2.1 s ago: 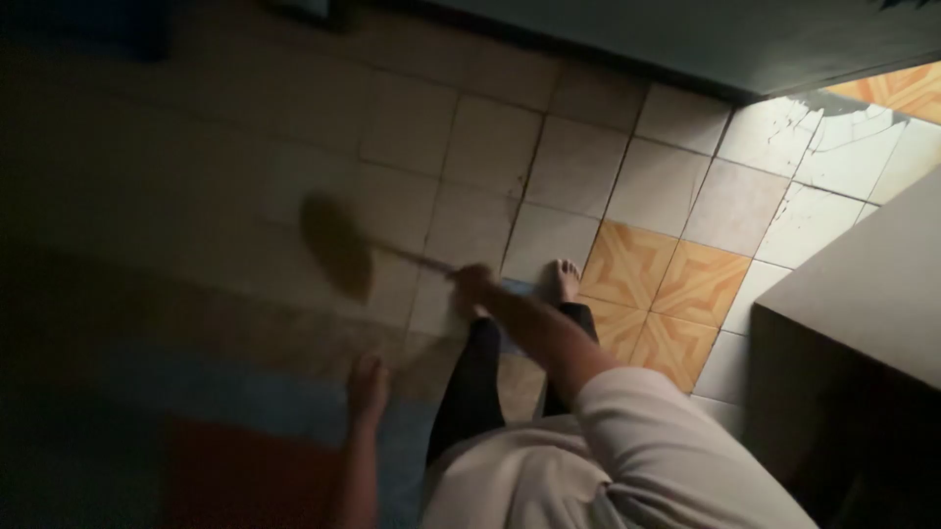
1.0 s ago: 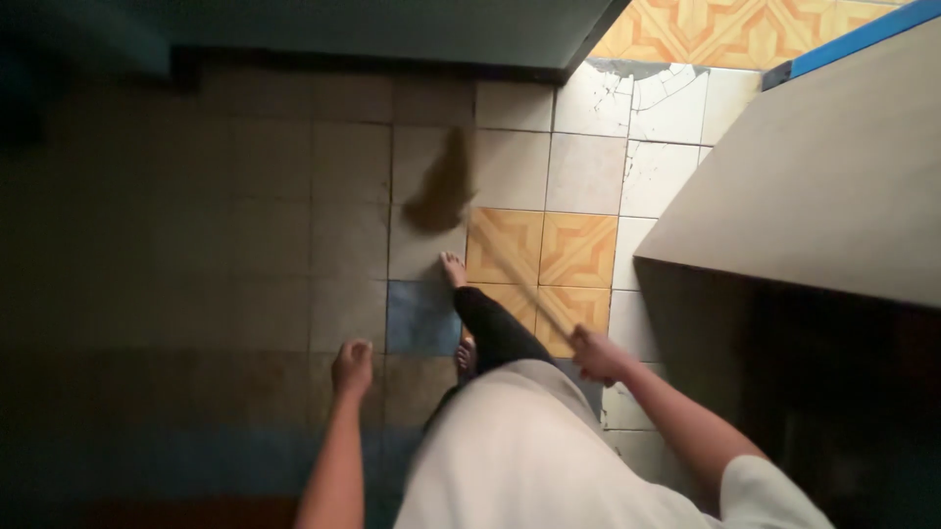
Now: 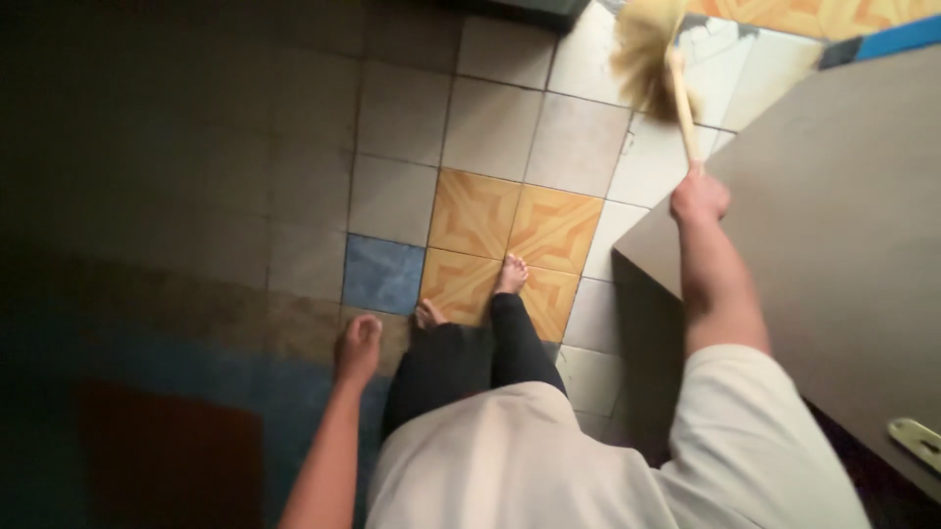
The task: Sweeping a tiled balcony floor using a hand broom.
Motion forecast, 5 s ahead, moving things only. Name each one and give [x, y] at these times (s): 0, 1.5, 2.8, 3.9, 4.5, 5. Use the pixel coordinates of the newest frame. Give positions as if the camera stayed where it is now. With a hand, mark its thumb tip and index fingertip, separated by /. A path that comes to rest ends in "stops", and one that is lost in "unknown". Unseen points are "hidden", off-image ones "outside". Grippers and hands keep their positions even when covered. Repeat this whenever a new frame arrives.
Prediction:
straw broom with wooden handle: [675, 71] [580, 165] outside [717, 96] outside outside
left hand: [378, 322]/[373, 321] [401, 133]/[395, 128] outside outside outside outside
right hand: [688, 188]/[692, 175] [558, 184]/[553, 189] [647, 38]/[652, 41] [671, 109]/[670, 121] outside outside

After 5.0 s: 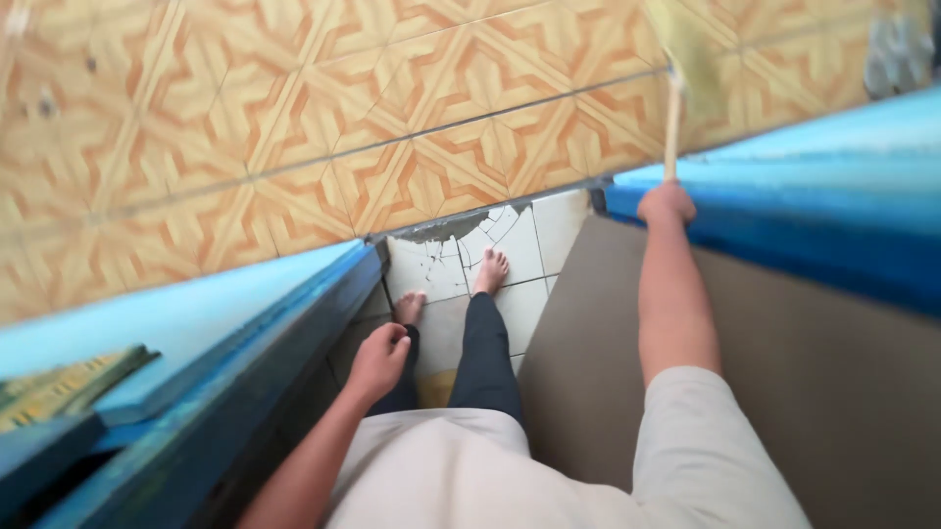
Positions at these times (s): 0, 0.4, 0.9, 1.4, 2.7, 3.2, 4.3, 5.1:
straw broom with wooden handle: [675, 88] [490, 172] [294, 164] [689, 64] outside [559, 78] outside outside
left hand: [406, 339]/[402, 334] [462, 320]/[457, 316] [435, 303]/[430, 301] [462, 254]/[457, 252] [418, 170]/[417, 172] [418, 177]/[415, 177] [385, 52]/[382, 56] [345, 60]/[345, 64]
right hand: [654, 195]/[672, 184] [523, 253]/[519, 253] [445, 232]/[423, 205] [682, 183]/[685, 178] [785, 159]/[795, 148] [608, 121]/[608, 121] [915, 63]/[898, 42] outside

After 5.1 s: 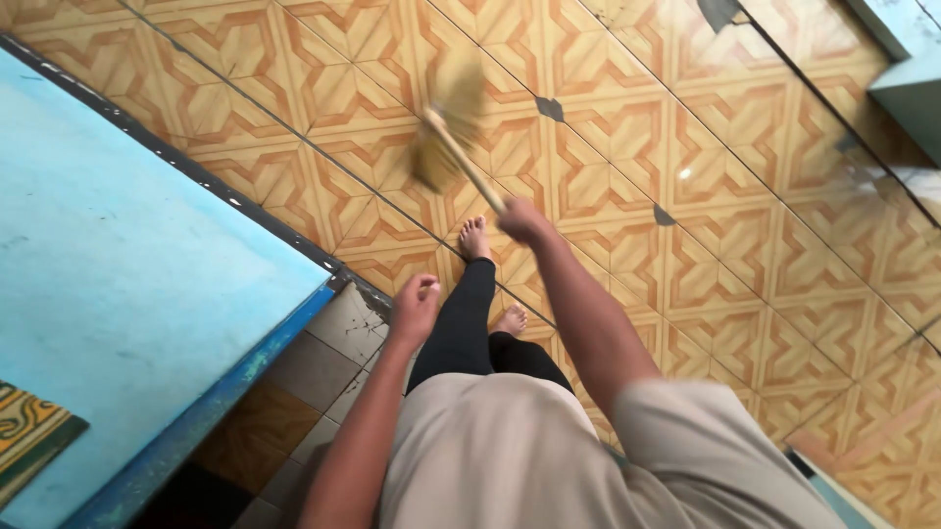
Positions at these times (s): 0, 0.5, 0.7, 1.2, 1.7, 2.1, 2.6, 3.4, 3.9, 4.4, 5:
straw broom with wooden handle: [440, 128] [306, 85] [400, 104] [634, 129] [749, 163] [729, 171] [763, 136] [790, 363] [505, 71] [653, 178] [811, 385]
left hand: [436, 285]/[435, 280] [440, 180]/[443, 195] [493, 168]/[492, 186] [632, 189]/[633, 197] [692, 217]/[690, 222] [717, 219]/[722, 213] [747, 272]/[740, 255] [582, 234]/[578, 229] [510, 229]/[506, 226] [560, 146]/[557, 144] [691, 111]/[674, 112]
right hand: [504, 221]/[504, 217] [469, 259]/[476, 241] [555, 226]/[547, 201] [666, 259]/[716, 193] [689, 268]/[774, 180] [717, 230]/[736, 190] [728, 288]/[717, 282] [779, 406]/[782, 401] [574, 183]/[575, 174] [742, 389]/[742, 375] [777, 402]/[785, 409]

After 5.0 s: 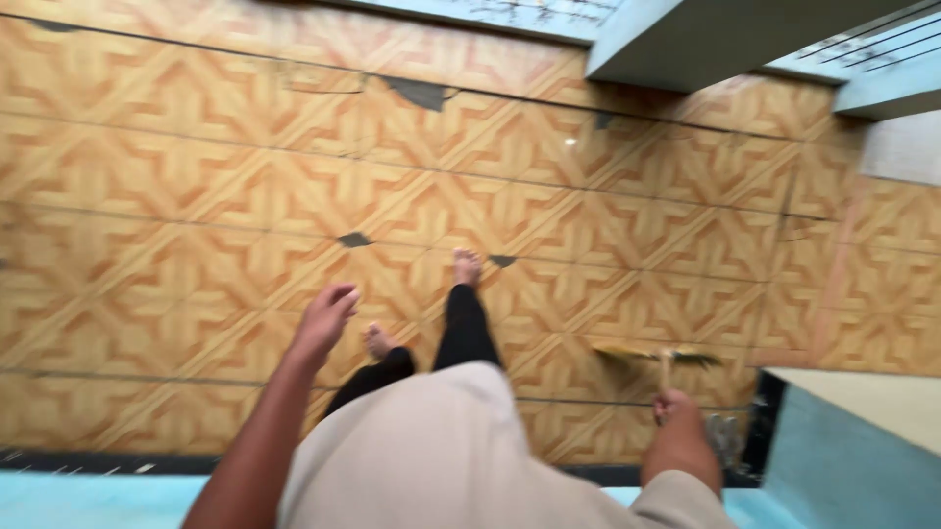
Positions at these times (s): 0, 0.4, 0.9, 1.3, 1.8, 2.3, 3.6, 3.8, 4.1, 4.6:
straw broom with wooden handle: [666, 363] [662, 158] [309, 147] [479, 128] [530, 252] [96, 297] [210, 116] [15, 177] [65, 136] [367, 178]
left hand: [353, 294]/[355, 290] [414, 274]/[415, 272] [389, 302]/[390, 297] [372, 302]/[375, 297] [313, 348]/[317, 341] [278, 413]/[286, 405] [200, 279]/[210, 275] [192, 299]/[205, 296] [186, 320]/[199, 313] [172, 355]/[180, 346]
right hand: [650, 393]/[656, 398] [673, 217]/[680, 207] [415, 206]/[406, 202] [581, 277]/[588, 251] [585, 282]/[587, 285] [227, 287]/[228, 281] [292, 128]/[299, 128] [165, 163]/[168, 161] [256, 142]/[252, 120] [379, 181]/[389, 187]

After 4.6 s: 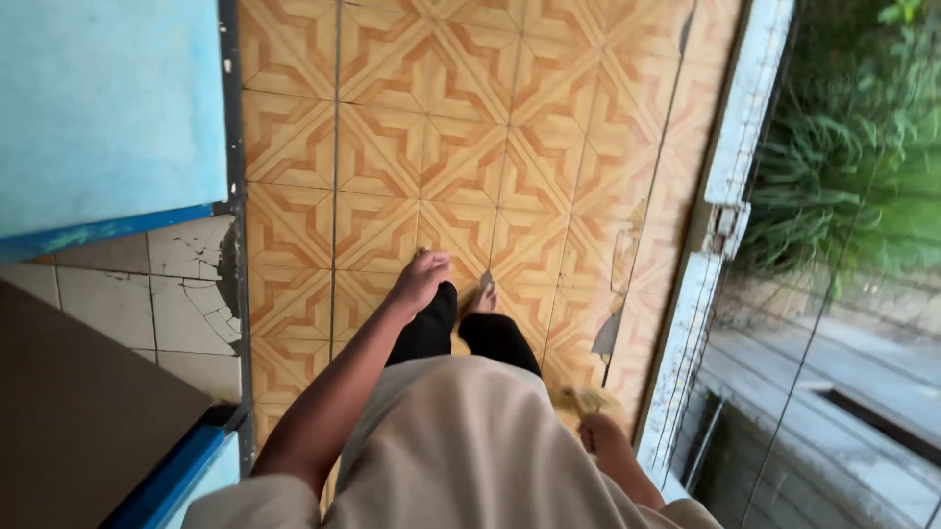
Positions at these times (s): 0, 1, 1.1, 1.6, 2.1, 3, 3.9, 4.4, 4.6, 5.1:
straw broom with wooden handle: [587, 404] [332, 238] [354, 346] [320, 125] outside outside [547, 290] outside outside outside
left hand: [448, 267]/[450, 261] [382, 267]/[382, 261] [377, 274]/[378, 268] [403, 304]/[404, 300] [381, 220]/[380, 219] [473, 144]/[466, 150] [598, 216]/[588, 216] [621, 136]/[611, 139] [619, 38]/[606, 42] outside
right hand: [586, 416]/[583, 428] [528, 239]/[496, 228] [493, 257]/[480, 255] [426, 104]/[423, 106] [493, 0]/outside outside [618, 180]/[605, 200] outside outside outside

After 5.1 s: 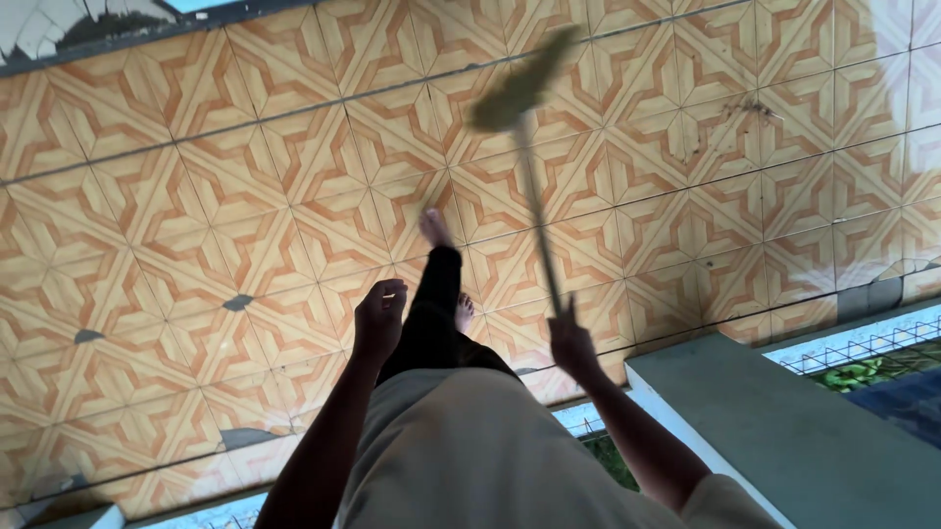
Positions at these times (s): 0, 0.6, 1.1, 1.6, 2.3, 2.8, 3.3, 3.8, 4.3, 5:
straw broom with wooden handle: [523, 132] [369, 152] [716, 42] [274, 48] [629, 13] outside [301, 143] [737, 17] [825, 81] [319, 246]
left hand: [402, 290]/[401, 284] [337, 195]/[336, 190] [382, 156]/[383, 153] [353, 152]/[352, 149] [475, 118]/[471, 118] [496, 105]/[493, 106] [401, 211]/[396, 208] [493, 59]/[488, 60] outside [666, 76]/[663, 82]
right hand: [549, 321]/[570, 300] [454, 207]/[447, 200] [651, 152]/[659, 157] [443, 146]/[437, 139] [681, 106]/[683, 104] [660, 175]/[662, 175] [429, 163]/[411, 166] [760, 103]/[750, 98] [685, 235]/[713, 240] [316, 237]/[306, 232]

